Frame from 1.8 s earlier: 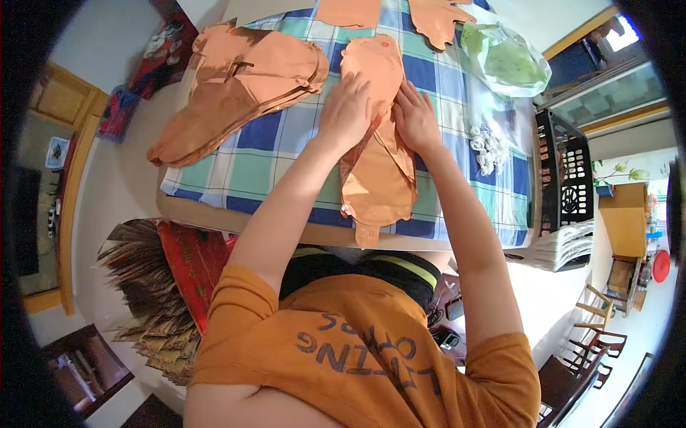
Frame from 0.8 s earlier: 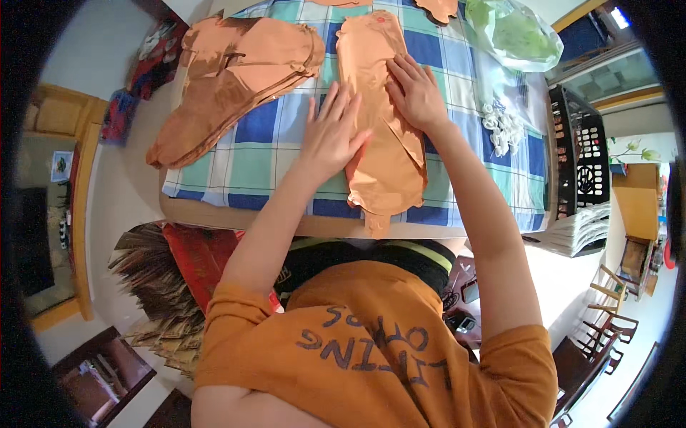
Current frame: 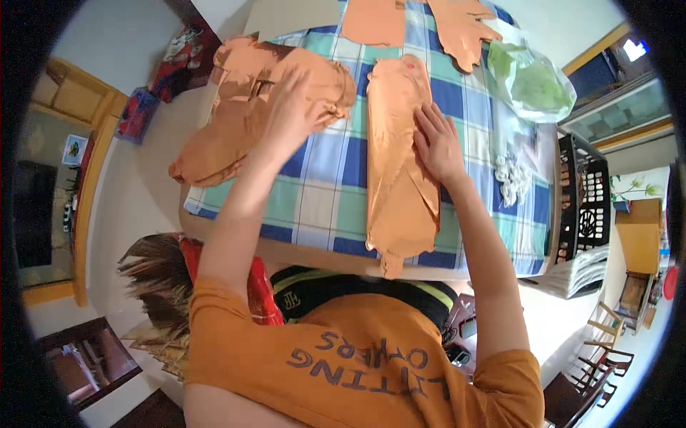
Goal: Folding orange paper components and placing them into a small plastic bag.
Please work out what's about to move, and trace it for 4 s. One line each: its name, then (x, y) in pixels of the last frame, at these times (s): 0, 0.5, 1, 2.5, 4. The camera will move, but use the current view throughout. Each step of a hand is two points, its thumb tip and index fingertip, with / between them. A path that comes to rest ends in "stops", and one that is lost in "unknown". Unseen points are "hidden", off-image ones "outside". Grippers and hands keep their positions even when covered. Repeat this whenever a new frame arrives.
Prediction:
orange foil sheet: (401, 163) (401, 163) (401, 163) (401, 163) (411, 190)
grey-brown cardboard sheet: (295, 15) (310, 8) (292, 1) (400, 180) (442, 166)
left hand: (322, 103)/(311, 69) (295, 34)/(296, 26) (283, 29)/(284, 19) (415, 145)/(413, 125) (397, 191)/(398, 161)
right hand: (418, 133)/(420, 109) (421, 138)/(423, 112) (416, 136)/(418, 111) (441, 161)/(451, 131) (453, 140)/(444, 129)

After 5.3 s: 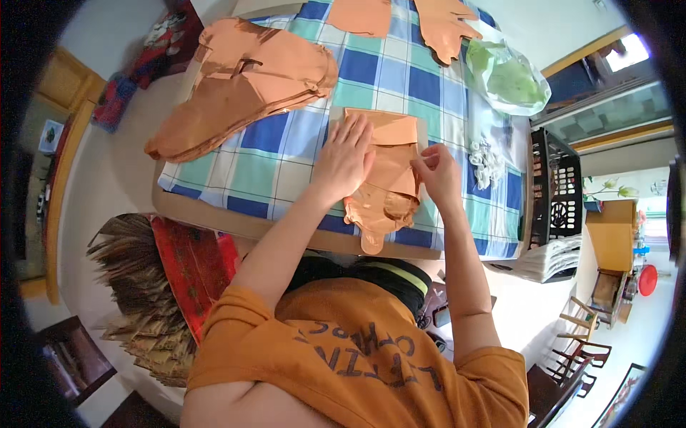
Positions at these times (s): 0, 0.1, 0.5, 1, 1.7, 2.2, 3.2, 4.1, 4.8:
orange foil sheet: (386, 171) (388, 172) (386, 173) (385, 172) (386, 174) (386, 140) (389, 110) stops
grey-brown cardboard sheet: (421, 137) (421, 137) (421, 137) (421, 137) (425, 156) (423, 121) (385, 173) (389, 181) (387, 183)
left hand: (371, 152)/(369, 124) (371, 152)/(369, 124) (371, 152)/(369, 125) (370, 152)/(368, 123) (372, 151)/(369, 123) (372, 120)/(369, 96) (372, 123)/(369, 97) (355, 110)/(346, 111) (363, 112)/(352, 113)
right hand: (418, 155)/(426, 154) (417, 157)/(425, 157) (414, 190)/(425, 188) (414, 165)/(422, 162) (427, 173)/(432, 172) (424, 132)/(433, 135) (404, 178)/(410, 155) (383, 183)/(380, 154) (382, 188)/(379, 159)

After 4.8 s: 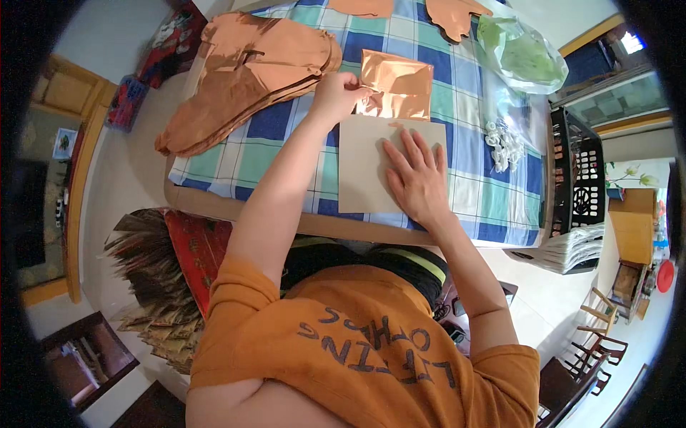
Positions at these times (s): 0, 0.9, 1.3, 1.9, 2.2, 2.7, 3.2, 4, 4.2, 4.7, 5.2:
orange foil sheet: (396, 89) (399, 144) (385, 153) (395, 159) (405, 163) (402, 158) stops
grey-brown cardboard sheet: (388, 166) (400, 204) stops
left hand: (371, 94)/(361, 95) (354, 149)/(360, 141) (345, 151)/(341, 121) (389, 149)/(385, 120) (393, 162)/(386, 127) (377, 156)/(374, 121) (372, 156)/(372, 121) (385, 155)/(381, 120) (385, 157)/(379, 123) (384, 157)/(376, 120) (391, 159)/(375, 118)
right hand: (394, 172)/(389, 142) (468, 149)/(454, 133) (396, 145)/(393, 116) (399, 154)/(394, 125) (425, 176)/(424, 146) (483, 292)/(492, 296) (464, 295)/(480, 306) (480, 176)/(479, 160) (449, 143)/(451, 127) (443, 124)/(444, 118) (406, 156)/(410, 124)

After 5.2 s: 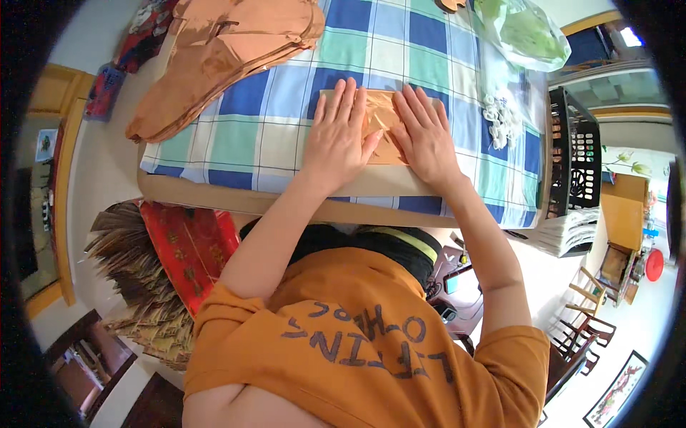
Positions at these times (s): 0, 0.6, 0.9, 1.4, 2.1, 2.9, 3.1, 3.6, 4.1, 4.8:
orange foil sheet: (378, 128) (378, 128) (394, 132) (398, 129) (383, 121) (371, 120) (370, 120) (387, 131) (394, 125) (394, 125)
grey-brown cardboard sheet: (379, 178) (379, 178) (400, 183) (474, 74) (378, 75) (371, 76) (371, 75) (406, 150) stops
left hand: (378, 132)/(361, 88) (389, 141)/(386, 100) (388, 143)/(385, 102) (390, 142)/(386, 100) (370, 118)/(365, 80) (341, 108)/(323, 83) (345, 114)/(328, 89) (381, 120)/(375, 88) (359, 113)/(360, 79) unknown
right hand: (395, 128)/(399, 94) (437, 119)/(447, 101) (445, 125)/(451, 119) (530, 88)/(532, 85) (396, 114)/(396, 85) (389, 116)/(384, 88) (388, 116)/(383, 88) (398, 122)/(396, 94) (484, 304)/(489, 304) (457, 311)/(460, 314)

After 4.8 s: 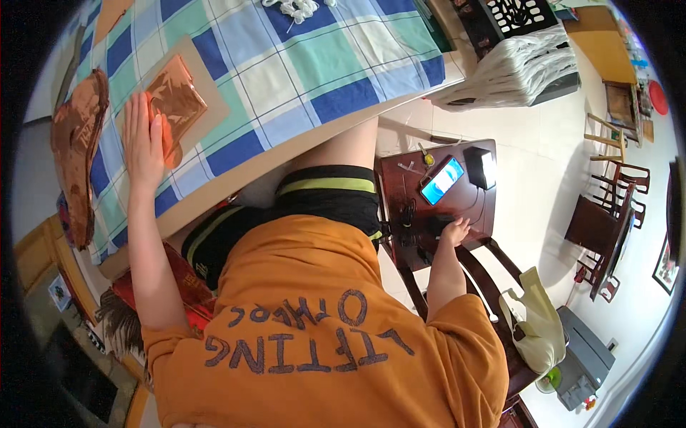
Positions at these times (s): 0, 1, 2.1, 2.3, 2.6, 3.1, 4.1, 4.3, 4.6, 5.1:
right hand: (461, 215)/(468, 217) (198, 83)/(182, 54) (474, 185)/(491, 170) (475, 186)/(494, 170) (423, 179)/(420, 172) (190, 145)/(164, 126) (202, 147)/(191, 129) (228, 153)/(216, 141) (205, 141)/(197, 131) (217, 136)/(199, 123)

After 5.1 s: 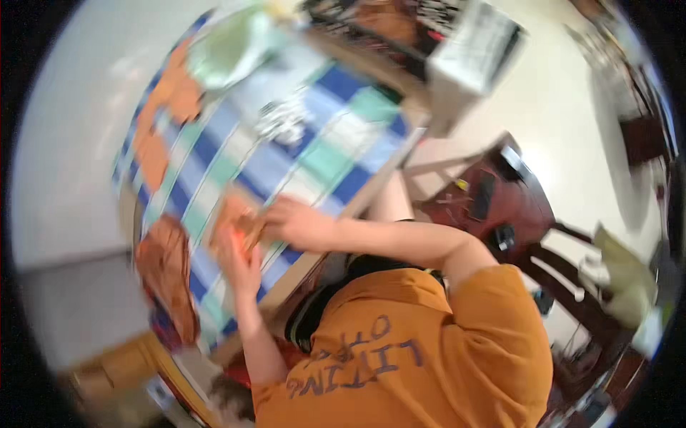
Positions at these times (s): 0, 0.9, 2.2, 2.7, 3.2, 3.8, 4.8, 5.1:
orange foil sheet: (240, 223) (225, 216) (237, 223) (237, 222) (231, 219) (231, 215) stops
left hand: (256, 246)/(228, 224) (239, 244)/(219, 224) (242, 236)/(234, 217) (245, 237)/(236, 219) unknown
right hand: (282, 237)/(266, 232) (246, 247)/(240, 239) (288, 242)/(267, 254) (287, 246)/(261, 258) (282, 234)/(262, 247) (257, 235)/(244, 229) (252, 249)/(238, 236) (251, 251)/(237, 236)

